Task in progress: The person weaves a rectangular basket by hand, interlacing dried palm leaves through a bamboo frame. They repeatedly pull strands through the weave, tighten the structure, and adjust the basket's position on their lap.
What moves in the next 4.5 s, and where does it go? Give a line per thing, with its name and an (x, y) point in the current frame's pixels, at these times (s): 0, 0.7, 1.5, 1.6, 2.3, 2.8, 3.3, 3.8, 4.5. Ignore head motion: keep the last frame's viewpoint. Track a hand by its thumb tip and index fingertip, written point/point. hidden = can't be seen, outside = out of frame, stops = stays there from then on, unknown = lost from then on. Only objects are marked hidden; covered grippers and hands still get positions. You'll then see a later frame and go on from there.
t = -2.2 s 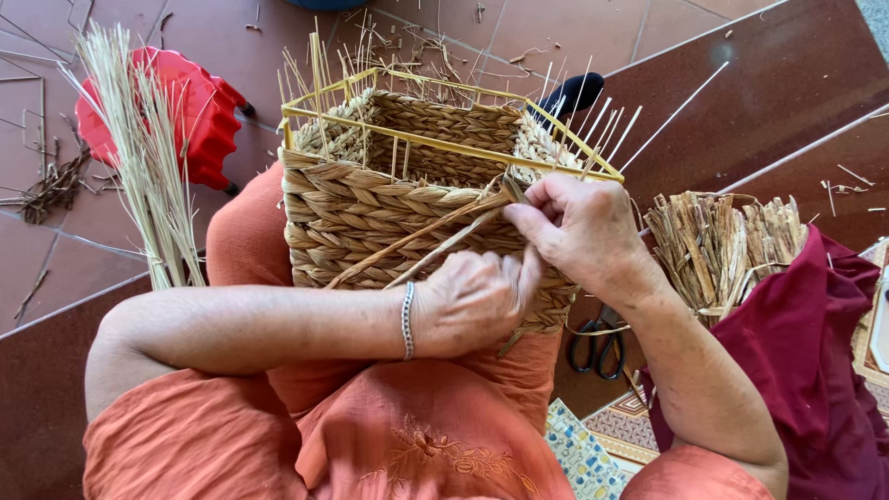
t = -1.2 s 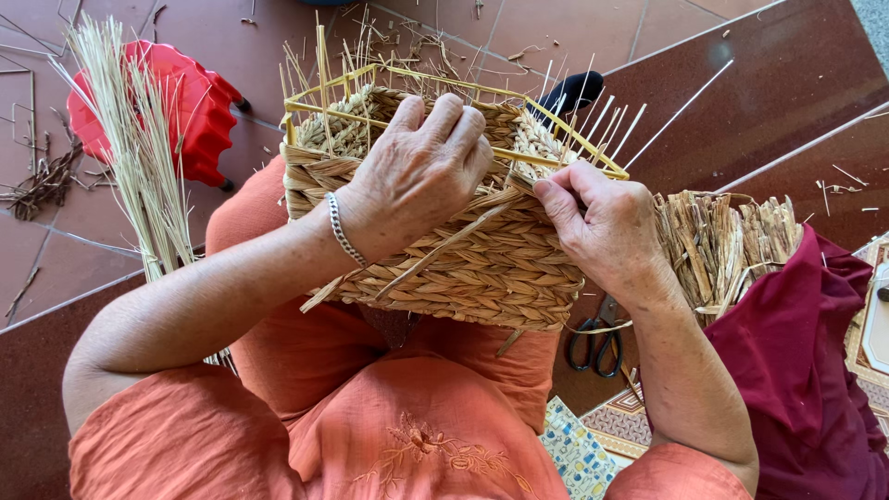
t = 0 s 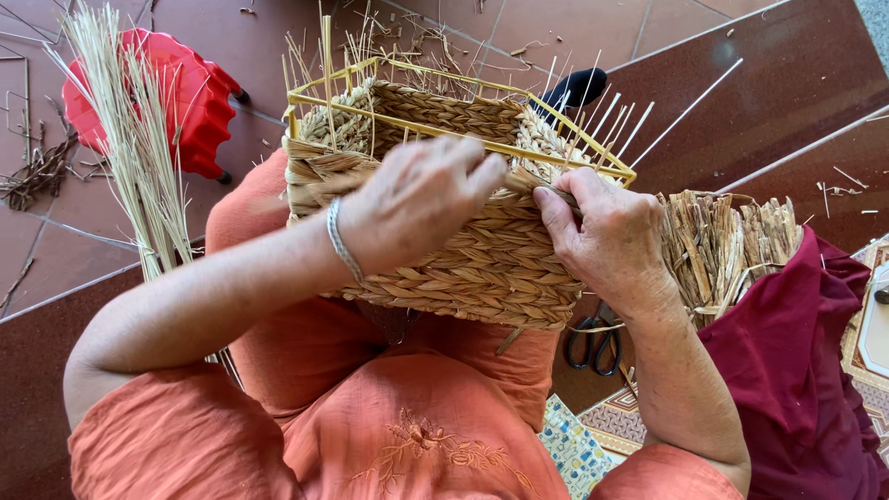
dried palm leaf strand: (340, 181) (526, 189) (514, 198) (514, 200) (536, 207) (540, 215) (557, 234) (748, 181) (556, 233)
left hand: (478, 176)/(485, 167) (467, 135)/(481, 115) (525, 172)/(546, 179) (527, 173)/(556, 166) (553, 165)/(569, 152) (544, 177)/(591, 118) (479, 182)/(526, 144) (505, 184)/(520, 157) (515, 199)/(530, 179)
right hand: (541, 190)/(559, 193) (529, 204)/(550, 206) (512, 220)/(533, 217) (507, 227)/(533, 220) (575, 189)/(583, 164) (563, 176)/(563, 163) (557, 158)/(560, 149) (559, 171)/(563, 168) (584, 214)/(595, 231)

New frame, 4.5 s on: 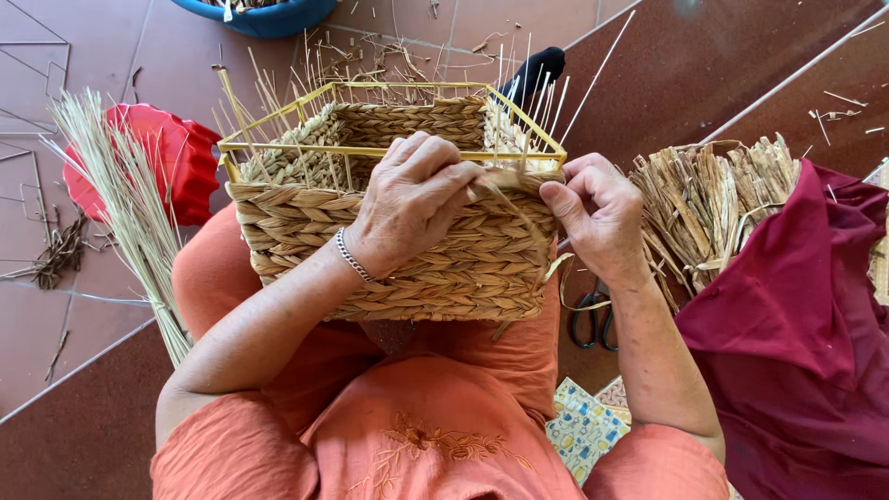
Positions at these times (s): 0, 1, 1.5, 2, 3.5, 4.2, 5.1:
rectangular woven basket: (396, 201) (396, 200) (396, 201) (394, 200) (414, 196) (400, 194) (388, 201)
dried palm leaf strand: (521, 215) (541, 224) (588, 189) (524, 231) (481, 248) (508, 240) (515, 232)
dried palm leaf strand: hidden hidden hidden hidden hidden (664, 123) (518, 185)
left hand: (472, 190)/(479, 168) (472, 156)/(468, 133) (488, 189)/(508, 160) (485, 191)/(489, 181) (438, 177)/(436, 168) (471, 175)/(466, 160) (488, 183)/(501, 159)
right hand: (546, 192)/(565, 206) (504, 168)/(506, 127) (506, 205)/(498, 192) (510, 168)/(541, 172) (661, 191)/(669, 187) (664, 125)/(670, 124) (505, 183)/(518, 174)

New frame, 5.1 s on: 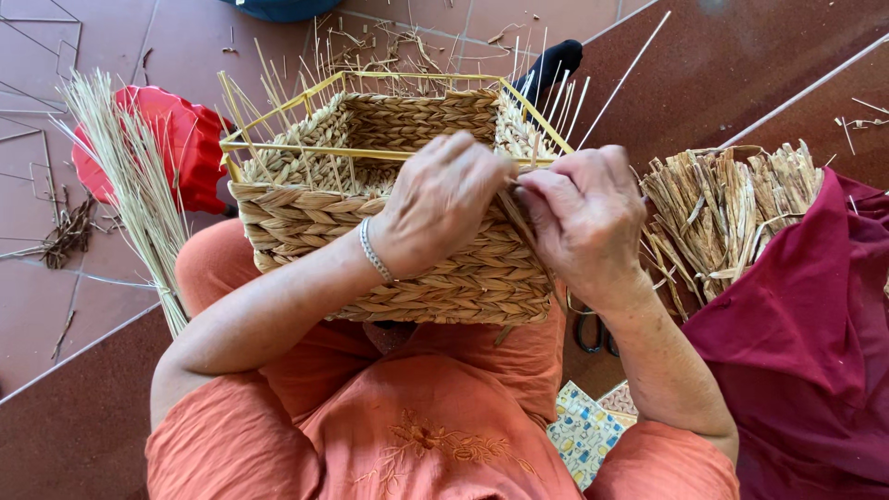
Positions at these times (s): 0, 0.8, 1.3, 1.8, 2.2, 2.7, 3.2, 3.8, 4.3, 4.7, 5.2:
rectangular woven basket: (396, 199) (403, 199) (400, 194) (402, 198) (436, 192) (428, 187) (407, 193) (401, 196) stops
dried palm leaf strand: (531, 187) (543, 184) (557, 200) (535, 217) (527, 222) (530, 222) (549, 215) (553, 215) (557, 215) (589, 240) (729, 221)
dried palm leaf strand: hidden hidden hidden hidden hidden hidden (642, 155) (673, 220) (635, 190) (630, 194) (598, 186)
left hand: (499, 185)/(514, 161) (496, 195)/(543, 153) (531, 191)/(537, 167) (509, 172)/(521, 134) (491, 173)/(486, 161) (492, 177)/(496, 149) (505, 197)/(522, 178) (508, 227)/(517, 205) (533, 158)/(555, 135) (525, 197)/(540, 172) (546, 180)/(559, 150)
right hand: (517, 185)/(531, 176) (540, 213)/(549, 188) (563, 172)/(578, 165) (559, 201)/(563, 203) (661, 192)/(665, 188) (653, 191)/(661, 192) (668, 178)/(687, 170) (544, 184)/(563, 183) (561, 246)/(591, 210) (621, 278)/(622, 235) (680, 209)/(676, 205)

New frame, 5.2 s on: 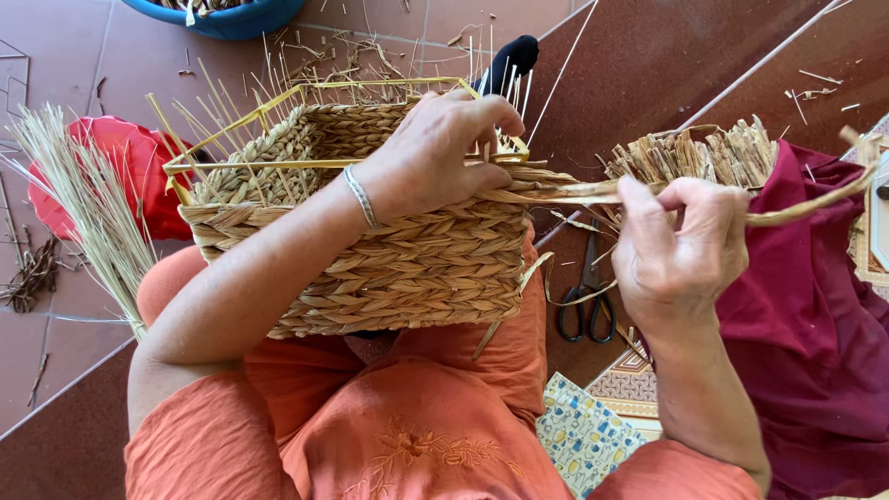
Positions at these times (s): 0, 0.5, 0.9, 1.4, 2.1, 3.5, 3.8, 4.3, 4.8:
dried palm leaf strand: (681, 201) (551, 106) (539, 141) (575, 119) (583, 122) (451, 264) hidden hidden hidden
dried palm leaf strand: (556, 178) (620, 193) (615, 200) (615, 205) (530, 221) (544, 171) (566, 168) (566, 191) (553, 165)
left hand: (505, 177)/(514, 146) (506, 192)/(504, 174) (498, 133)/(511, 151) (501, 191)/(524, 185) (509, 181)/(502, 187) (483, 206)/(491, 178) (487, 196)/(484, 183) (493, 194)/(479, 188) (486, 191)/(484, 185)
right hand: (635, 193)/(629, 190) (516, 186)/(523, 190) (522, 204)/(516, 207) (526, 208)/(519, 202) (535, 194)/(525, 181) (553, 164)/(553, 149) (630, 140)/(610, 149) (672, 144)/(646, 156) (636, 143)/(633, 143)

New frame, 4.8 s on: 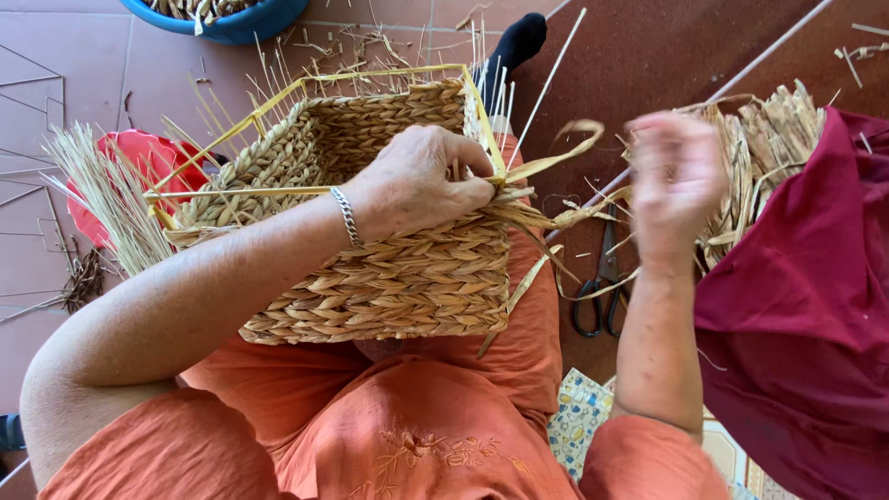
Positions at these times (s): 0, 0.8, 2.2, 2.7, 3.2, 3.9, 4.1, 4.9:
rectangular woven basket: (350, 208) (348, 209) (352, 209) (325, 215) (305, 204) (420, 182) (423, 188) (377, 195)
dried palm leaf strand: (556, 157) (533, 169) (623, 190) (511, 161) (366, 157) (420, 189) (416, 218) (300, 214)
left hand: (484, 188)/(484, 182) (474, 205)/(486, 191) (518, 185)/(479, 191) (451, 205)/(416, 209) (220, 240)/(219, 244) (237, 228)/(236, 217) (263, 264)/(261, 253) (277, 241)/(281, 212)
right hand: (649, 127)/(645, 127) (542, 183)/(555, 183) (527, 171)/(530, 175) (534, 138)/(526, 148) (425, 89)/(432, 86) (559, 134)/(593, 98) (555, 153)/(594, 115) (309, 202)/(300, 199)

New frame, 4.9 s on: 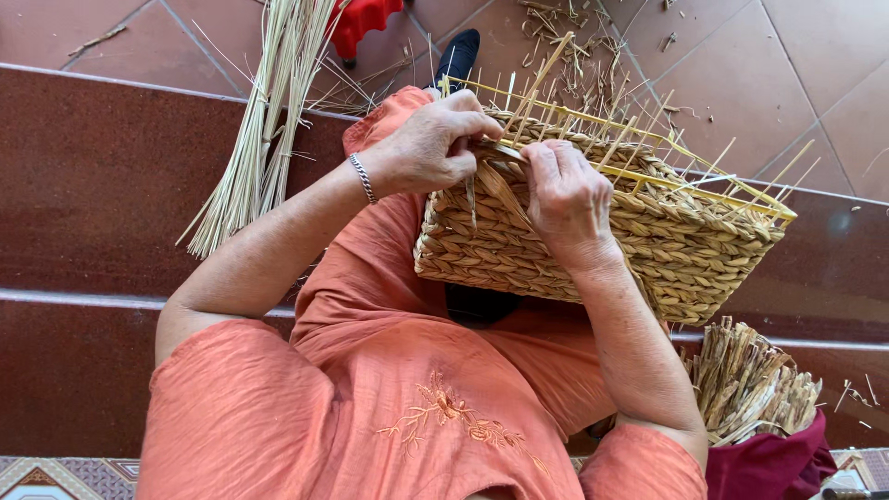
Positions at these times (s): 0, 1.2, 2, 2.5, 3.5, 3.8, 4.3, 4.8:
rectangular woven basket: (590, 211) (594, 211) (592, 206) (591, 207) (557, 210) (528, 201) (589, 218) (614, 214)
dried palm leaf strand: (511, 156) (512, 168) (638, 264) (563, 234) (539, 252) (521, 253) (565, 263) (628, 272)
dried palm leaf strand: hidden hidden hidden hidden hidden hidden (745, 294) (625, 234)
left hand: (467, 153)/(497, 137) (489, 138)/(483, 100) (481, 183)/(522, 155) (510, 162)/(527, 136) (449, 119)/(453, 113) (403, 111)/(408, 101) (459, 143)/(461, 122) (473, 180)/(478, 174)
right hand: (529, 157)/(529, 148) (527, 179)/(540, 182) (523, 167)/(524, 156) (530, 154)/(532, 155) (681, 292)/(671, 307) (703, 339)/(714, 339) (744, 296)/(747, 303) (514, 170)/(526, 168)

